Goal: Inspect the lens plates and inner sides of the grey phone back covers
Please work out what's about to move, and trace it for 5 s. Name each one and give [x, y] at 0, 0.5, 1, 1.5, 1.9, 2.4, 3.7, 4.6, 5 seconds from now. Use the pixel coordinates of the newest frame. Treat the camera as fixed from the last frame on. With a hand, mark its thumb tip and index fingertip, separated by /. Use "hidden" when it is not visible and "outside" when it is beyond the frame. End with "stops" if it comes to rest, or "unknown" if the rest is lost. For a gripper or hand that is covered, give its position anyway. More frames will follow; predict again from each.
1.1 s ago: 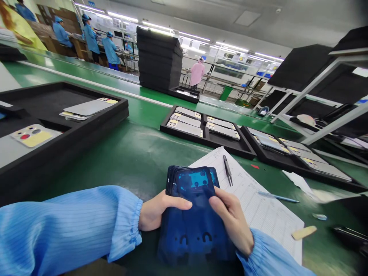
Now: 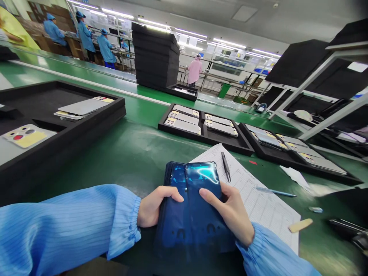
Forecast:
left hand: [182, 199]/[191, 202] [184, 206]/[204, 204] [186, 204]/[197, 195] [188, 203]/[197, 193] [182, 196]/[193, 200] [182, 194]/[192, 198] [185, 201]/[195, 191] stops
right hand: [202, 190]/[208, 200] [221, 176]/[239, 151] [210, 186]/[202, 180] [198, 195]/[194, 184] [198, 196]/[197, 198] [199, 194]/[193, 191] [204, 187]/[201, 200] [203, 183]/[194, 189] [198, 191]/[196, 195]

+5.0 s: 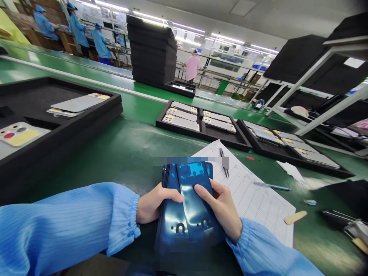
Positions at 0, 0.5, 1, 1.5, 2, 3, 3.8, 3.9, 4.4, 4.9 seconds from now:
stack of blue-filmed phone back covers: [190, 205] [198, 197] [190, 204] [189, 203] [190, 205] [197, 195] [191, 198] [190, 198] [190, 202] [190, 203]
left hand: [185, 199]/[193, 188] [180, 187]/[196, 188] [185, 192]/[192, 186] [177, 191]/[189, 193] [186, 193]/[193, 185] [178, 185]/[184, 190] [182, 191]/[184, 180] [182, 191]/[185, 178] [189, 192]/[189, 177] [186, 188]/[189, 175]
right hand: [196, 186]/[194, 191] [222, 170]/[228, 154] [206, 182]/[196, 172] [197, 187]/[190, 179] [196, 189]/[194, 190] [218, 174]/[216, 163] [210, 179]/[216, 156] [209, 180]/[206, 163] [204, 187]/[202, 170] [198, 189]/[199, 171]

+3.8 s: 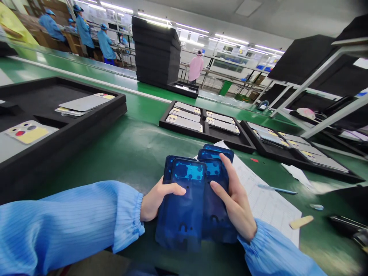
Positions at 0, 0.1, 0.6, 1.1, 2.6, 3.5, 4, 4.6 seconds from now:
left hand: [186, 191]/[188, 180] [186, 192]/[188, 179] [193, 192]/[193, 178] [190, 189]/[193, 176] [190, 185]/[192, 178] [192, 187]/[194, 178] [178, 176]/[184, 178] [178, 176]/[184, 179]
right hand: [214, 180]/[220, 157] [213, 182]/[210, 164] [208, 188]/[206, 171] [202, 191]/[202, 172] [208, 181]/[202, 169] [200, 188]/[193, 181] [218, 178]/[219, 165] [218, 179]/[224, 160]

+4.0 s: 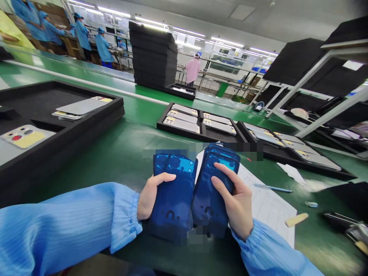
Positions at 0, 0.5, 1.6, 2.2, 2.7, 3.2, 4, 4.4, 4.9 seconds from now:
stack of blue-filmed phone back covers: [194, 195] [194, 195] [192, 198] [191, 204] [190, 204] [191, 207] [186, 206] [187, 204] [190, 202]
right hand: [215, 178]/[216, 165] [214, 179]/[220, 160] [199, 191]/[197, 179] [200, 187]/[196, 182] [202, 185]/[197, 181] [205, 183]/[197, 179] [201, 184]/[193, 182] [200, 181]/[195, 178] [198, 185]/[194, 182]

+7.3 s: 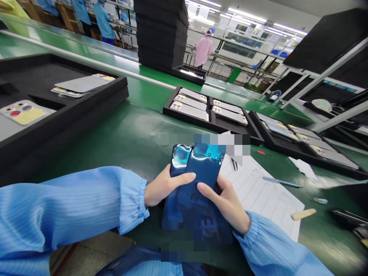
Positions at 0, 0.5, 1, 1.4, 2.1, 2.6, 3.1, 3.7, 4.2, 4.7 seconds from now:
stack of blue-filmed phone back covers: [195, 192] [205, 182] [199, 185] [196, 189] [198, 191] [210, 185] [203, 185] [197, 190] stops
left hand: [197, 174]/[200, 166] [195, 173]/[200, 168] [199, 179]/[200, 167] [200, 180]/[199, 168] [199, 178]/[206, 173] [195, 175]/[202, 175] [197, 177]/[202, 171] [198, 173]/[202, 168] [193, 170]/[201, 169] [198, 174]/[203, 173]
right hand: [200, 183]/[196, 172] [230, 166]/[226, 155] [222, 169]/[228, 147] [213, 177]/[203, 168] [208, 178]/[206, 173] [234, 165]/[232, 158] [219, 171]/[235, 145] [207, 180]/[204, 164] [203, 178]/[202, 167] [205, 180]/[204, 169]

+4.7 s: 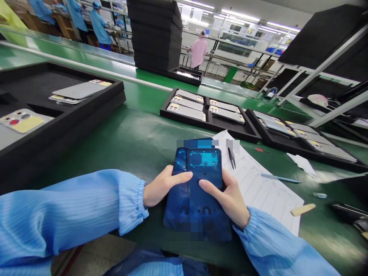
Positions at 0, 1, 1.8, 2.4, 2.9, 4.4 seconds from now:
stack of blue-filmed phone back covers: [197, 192] [203, 184] [217, 181] [203, 165] [198, 161] [250, 173]
left hand: [194, 174]/[200, 172] [196, 178]/[197, 178] [195, 174]/[189, 182] [186, 156]/[175, 122] [185, 163]/[185, 139] [272, 181]/[281, 129]
right hand: [202, 179]/[201, 169] [214, 169]/[215, 158] [215, 171]/[218, 160] [200, 167]/[183, 142] [214, 180]/[208, 155] [215, 177]/[229, 146]

